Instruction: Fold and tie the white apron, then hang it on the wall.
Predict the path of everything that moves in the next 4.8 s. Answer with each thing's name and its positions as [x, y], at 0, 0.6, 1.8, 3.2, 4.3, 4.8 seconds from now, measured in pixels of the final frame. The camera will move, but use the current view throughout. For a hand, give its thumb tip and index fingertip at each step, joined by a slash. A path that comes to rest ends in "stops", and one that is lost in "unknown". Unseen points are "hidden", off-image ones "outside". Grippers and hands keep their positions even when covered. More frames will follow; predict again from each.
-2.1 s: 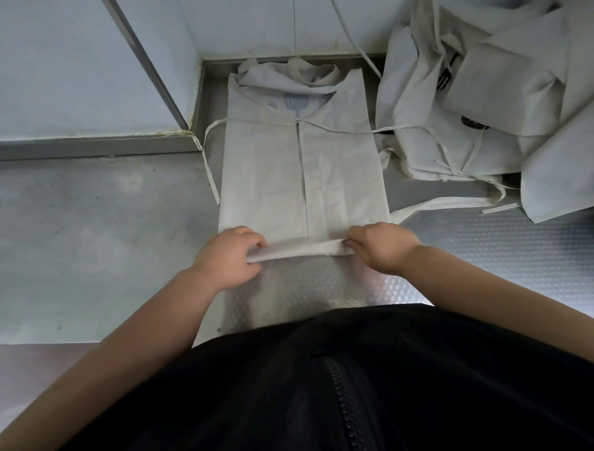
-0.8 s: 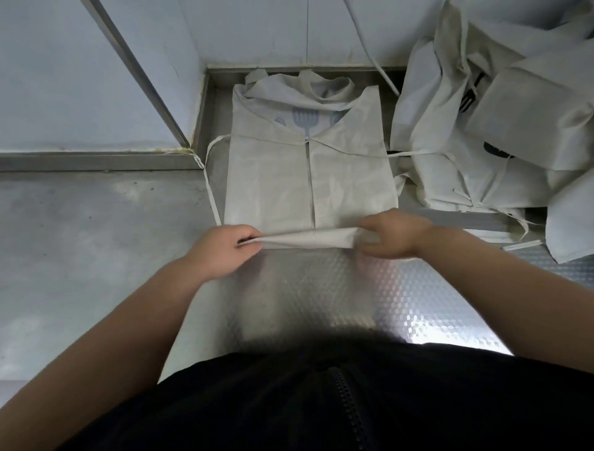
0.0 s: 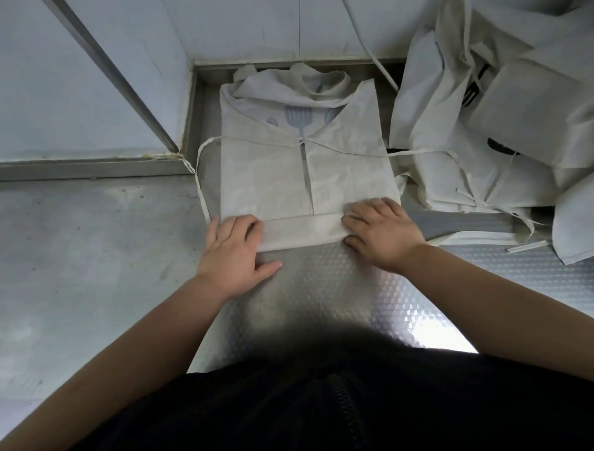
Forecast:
white apron with utensil print: [306, 167] [315, 206] [308, 212] [306, 194] [304, 184] [304, 185]
left hand: [280, 261]/[258, 229] [252, 275]/[246, 282] [258, 265]/[253, 263] [269, 267]/[245, 223] [230, 235]/[235, 237] [224, 237]/[221, 215]
right hand: [346, 236]/[348, 224] [350, 275]/[359, 268] [357, 270]/[364, 256] [341, 264]/[364, 232] [373, 233]/[388, 228] [381, 234]/[377, 219]

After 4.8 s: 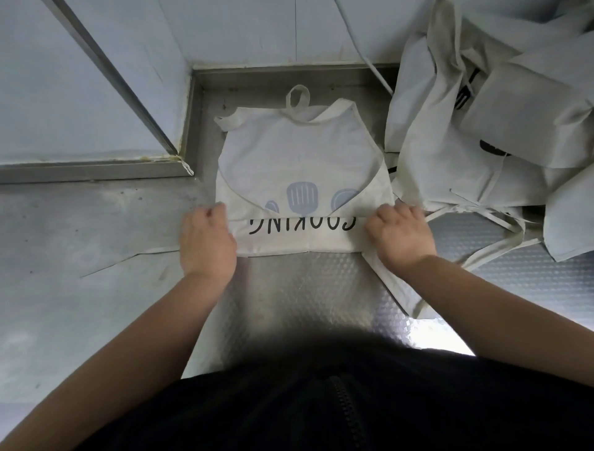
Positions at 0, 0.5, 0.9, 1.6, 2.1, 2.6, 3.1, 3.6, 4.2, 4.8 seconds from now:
white apron with utensil print: [302, 186] [304, 197] [303, 235] [295, 235] [289, 236] [292, 243] [295, 244] [294, 238] [297, 226] [281, 253]
left hand: [223, 238]/[220, 216] [266, 250]/[263, 245] [252, 279]/[274, 246] [260, 259]/[254, 254] [294, 312]/[277, 245] [261, 246]/[259, 235] [276, 265]/[274, 259] [262, 223]/[256, 217] [301, 254]/[299, 217] [210, 252]/[164, 275]
right hand: [377, 234]/[374, 219] [354, 242]/[355, 234] [358, 273]/[349, 260] [342, 250]/[355, 247] [325, 280]/[323, 236] [326, 242]/[335, 230] [320, 248]/[331, 242] [322, 225]/[334, 215] [304, 229]/[304, 214] [302, 255]/[301, 229]

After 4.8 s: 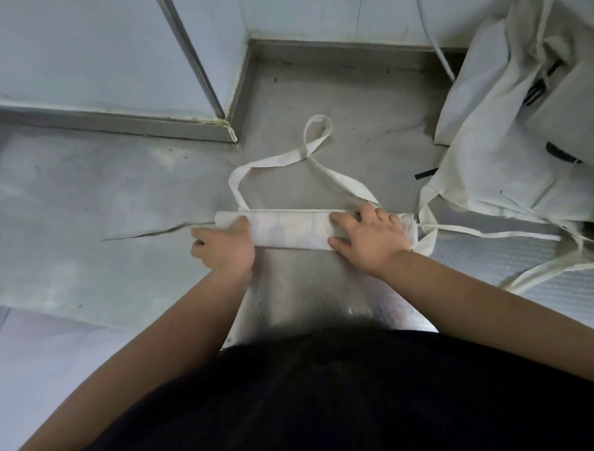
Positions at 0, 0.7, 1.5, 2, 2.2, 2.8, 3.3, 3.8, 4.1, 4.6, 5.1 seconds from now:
white apron with utensil print: [308, 230] [335, 240] [340, 233] [326, 241] [323, 238] [316, 246] [315, 247] [308, 247] [317, 244] [317, 244] [313, 250]
left hand: [241, 218]/[196, 232] [281, 255]/[287, 237] [285, 255]/[290, 247] [291, 244]/[313, 214] [314, 241]/[313, 221] [311, 221]/[318, 222] [315, 223]/[325, 228] [313, 225]/[318, 225] [312, 231]/[321, 215] [289, 228]/[293, 230] [278, 237]/[265, 237]
right hand: [329, 235]/[332, 210] [343, 246]/[344, 218] [377, 224]/[390, 221] [351, 260]/[348, 244] [323, 236]/[332, 220] [320, 228]/[330, 250] [320, 213]/[318, 231] [313, 224]/[322, 246] [312, 223]/[304, 224] [350, 222]/[360, 234] [355, 231]/[384, 231]

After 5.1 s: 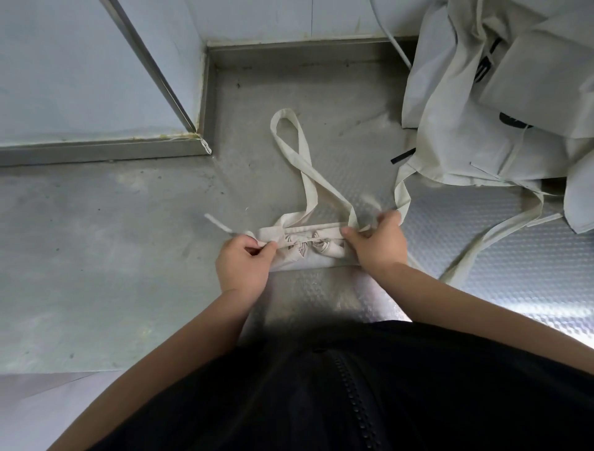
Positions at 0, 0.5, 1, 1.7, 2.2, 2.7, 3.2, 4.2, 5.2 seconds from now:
white apron with utensil print: [309, 247] [312, 255] [307, 227] [301, 202] [298, 207] [305, 221] [309, 221] stops
left hand: [272, 241]/[260, 244] [286, 283]/[283, 250] [275, 215]/[277, 224] [293, 191]/[252, 184] [285, 196]/[261, 181] [295, 217]/[291, 222] [292, 207]/[300, 211] [298, 204]/[303, 195] [302, 195]/[306, 193]
right hand: [346, 222]/[373, 217] [338, 273]/[345, 248] [328, 234]/[353, 232] [320, 187]/[324, 191] [291, 219]/[315, 225] [312, 215]/[332, 227] [336, 224]/[321, 224] [306, 210]/[311, 220] [313, 212]/[310, 214]

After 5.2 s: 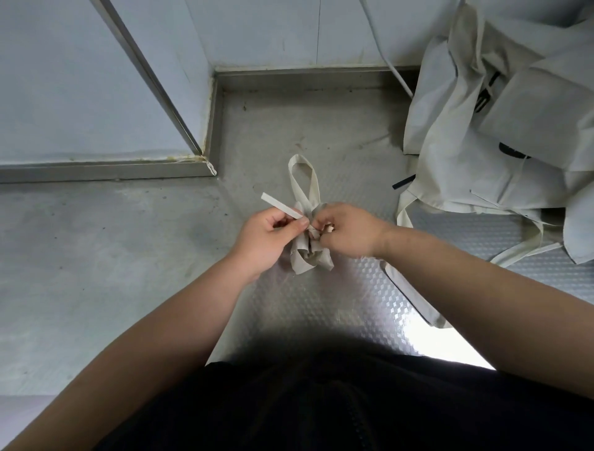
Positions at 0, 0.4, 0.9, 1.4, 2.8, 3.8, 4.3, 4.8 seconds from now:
white apron with utensil print: [310, 244] [310, 242] [314, 255] [304, 262] [295, 263] [300, 266] [311, 275] [311, 275]
left hand: [304, 221]/[309, 221] [303, 219]/[309, 222] [315, 215]/[318, 219] [291, 231]/[294, 237] [277, 225]/[284, 233] [274, 231]/[284, 238] [302, 246]/[307, 255] [302, 245]/[309, 249]
right hand: [315, 238]/[312, 240] [321, 228]/[308, 230] [304, 248]/[327, 243] [313, 237]/[306, 245] [299, 226]/[307, 241] [313, 225]/[319, 241] [294, 233]/[311, 240] [297, 240]/[301, 237]

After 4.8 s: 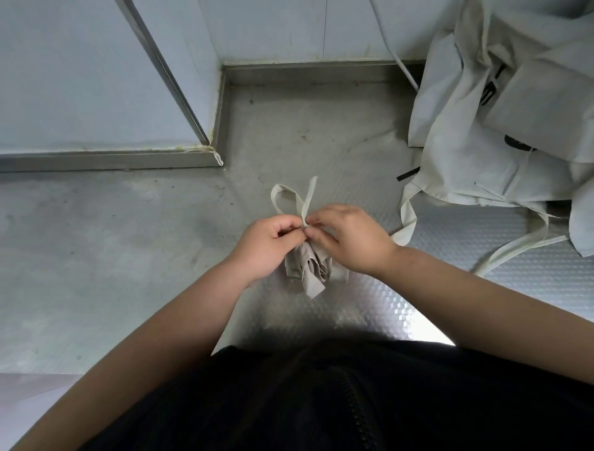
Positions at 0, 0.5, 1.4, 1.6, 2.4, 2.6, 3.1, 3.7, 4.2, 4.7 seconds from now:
white apron with utensil print: [315, 261] [317, 264] [313, 269] [313, 269] [302, 259] [291, 258] [193, 234] [203, 275] [123, 276] [34, 314]
left hand: [306, 232]/[313, 235] [305, 238]/[299, 229] [290, 245]/[292, 254] [288, 240]/[291, 250] [302, 258]/[290, 233] [301, 256]/[286, 227] [185, 207]/[158, 224] [183, 253]/[161, 284] [105, 250]/[81, 277] [42, 261]/[57, 278]
right hand: [301, 226]/[305, 225] [309, 223]/[309, 230] [313, 243]/[317, 251] [310, 244]/[313, 257] [305, 231]/[317, 245] [283, 237]/[292, 240] [362, 182]/[354, 187] [326, 217]/[331, 211] [300, 180]/[323, 196] outside

